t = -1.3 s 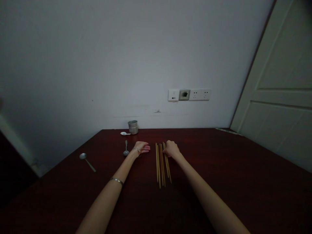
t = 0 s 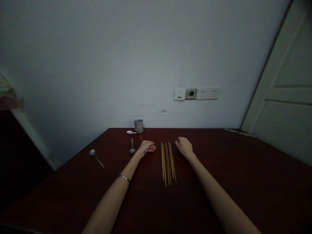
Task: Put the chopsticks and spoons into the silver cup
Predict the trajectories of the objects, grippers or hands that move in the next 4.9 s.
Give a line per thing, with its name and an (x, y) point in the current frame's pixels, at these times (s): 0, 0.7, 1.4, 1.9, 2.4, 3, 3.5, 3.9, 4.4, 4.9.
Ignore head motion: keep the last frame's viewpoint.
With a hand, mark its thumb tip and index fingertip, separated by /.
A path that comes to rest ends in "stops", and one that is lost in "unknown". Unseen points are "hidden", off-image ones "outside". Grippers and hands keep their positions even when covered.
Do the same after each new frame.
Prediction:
long thin-handled metal spoon: (97, 158) (97, 158) (97, 158) (98, 162) (99, 161) (109, 134) (140, 120) (161, 126) (169, 133) (172, 139)
left hand: (154, 144)/(155, 144) (157, 136)/(158, 137) (97, 155)/(102, 154) (95, 158)/(98, 158) (96, 159)/(98, 160) (108, 138)/(109, 137) (141, 122)/(141, 122) (163, 126)/(162, 127) (171, 134)/(170, 134) (174, 138)/(174, 140)
right hand: (177, 142)/(178, 143) (181, 145)/(183, 145) (181, 146)/(182, 146) (181, 146)/(182, 147) (181, 146)/(182, 146) (181, 146)/(182, 146) (176, 138)/(175, 136) (170, 128)/(169, 125) (169, 128)/(169, 128) (170, 131)/(171, 132)

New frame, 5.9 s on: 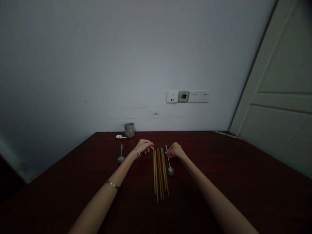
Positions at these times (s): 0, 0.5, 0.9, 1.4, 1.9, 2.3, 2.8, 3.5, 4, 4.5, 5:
left hand: (153, 143)/(154, 146) (152, 145)/(153, 147) (152, 146)/(153, 149) (152, 148)/(152, 150) (150, 149)/(152, 151) (150, 150)/(152, 152) (143, 148)/(144, 149) (120, 150)/(117, 153) (123, 153)/(120, 154) (123, 152)/(120, 153) (123, 150)/(117, 152)
right hand: (164, 154)/(167, 153) (164, 155)/(167, 154) (164, 156)/(167, 154) (163, 157)/(167, 155) (166, 147)/(169, 149) (174, 148)/(176, 151) stops

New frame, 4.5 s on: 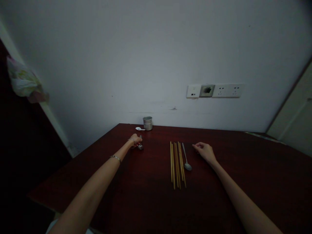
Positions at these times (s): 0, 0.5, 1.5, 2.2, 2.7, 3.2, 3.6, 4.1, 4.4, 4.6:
shorter metal spoon: (140, 143) (140, 142) (162, 135) (187, 146) (190, 151) (194, 155) (193, 157) stops
left hand: (142, 142)/(140, 142) (143, 140)/(138, 141) (166, 130)/(159, 132) (192, 141)/(185, 143) (194, 144)/(186, 147) (187, 138)/(186, 143) (172, 135)/(173, 138) (169, 136)/(170, 139) stops
right hand: (193, 145)/(195, 148) (193, 145)/(195, 149) (193, 144)/(195, 148) (193, 134)/(193, 136) (191, 138)/(190, 138) (195, 143)/(194, 143) (193, 146)/(192, 146) (190, 149)/(192, 149) stops

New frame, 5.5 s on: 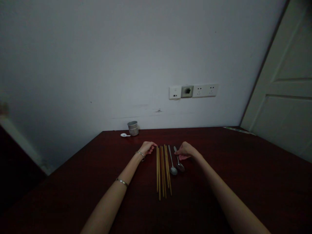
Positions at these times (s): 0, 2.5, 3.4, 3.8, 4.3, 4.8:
white ceramic soup spoon: (125, 135) (124, 134) (133, 116) (167, 128) (166, 140) (168, 143)
left hand: (154, 144)/(156, 146) (129, 136)/(130, 134) (127, 124)/(127, 127) (156, 121)/(154, 127) (166, 128)/(163, 132) (170, 130)/(166, 135)
right hand: (173, 154)/(179, 157) (187, 141)/(187, 145) (186, 140)/(186, 145) (186, 140)/(186, 144) (186, 141)/(186, 145) (175, 136)/(173, 136)

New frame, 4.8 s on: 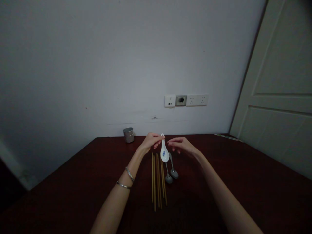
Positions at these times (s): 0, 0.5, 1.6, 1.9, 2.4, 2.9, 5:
white ceramic soup spoon: (164, 150) (166, 151) (178, 160) (177, 162) stops
silver cup: (129, 135) (129, 135) (129, 135) (129, 135) (129, 135) (129, 135) (134, 132)
left hand: (165, 137)/(161, 142) (166, 137)/(162, 143) (145, 144)/(147, 146) (144, 145)/(146, 147) (143, 144)/(146, 147) (144, 145)/(146, 148) (137, 131)/(131, 130)
right hand: (170, 144)/(168, 144) (166, 145)/(167, 146) (178, 156)/(178, 157) (176, 158)/(177, 159) (176, 159)/(177, 161) (179, 152)/(182, 156) (189, 146)/(189, 150)

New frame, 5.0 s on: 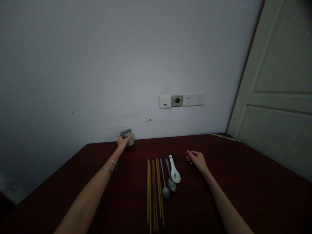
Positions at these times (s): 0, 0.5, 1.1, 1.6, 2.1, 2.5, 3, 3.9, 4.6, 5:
silver cup: (128, 138) (155, 143) (158, 146) (158, 147) (157, 156) (157, 156) (157, 156) (157, 156) (157, 156) hidden
pair of wooden chopsticks: (149, 196) (149, 196) (149, 196) (149, 196) (149, 196) (149, 196) (149, 196) (151, 182) (157, 170) (161, 175)
left hand: (131, 136)/(125, 135) (157, 141)/(153, 137) (160, 146)/(156, 140) (159, 147)/(154, 139) (148, 165)/(147, 167) (150, 171)/(147, 174) (151, 173)/(148, 176) (152, 155)/(148, 160) (157, 143)/(154, 144) (163, 147)/(159, 148)
right hand: (187, 151)/(186, 155) (187, 151)/(186, 155) (187, 151)/(186, 155) (187, 151)/(186, 155) (186, 153)/(186, 156) (187, 154)/(186, 157) (187, 154)/(186, 158) (182, 150)/(180, 152) (158, 160)/(154, 159) (161, 164)/(157, 164)

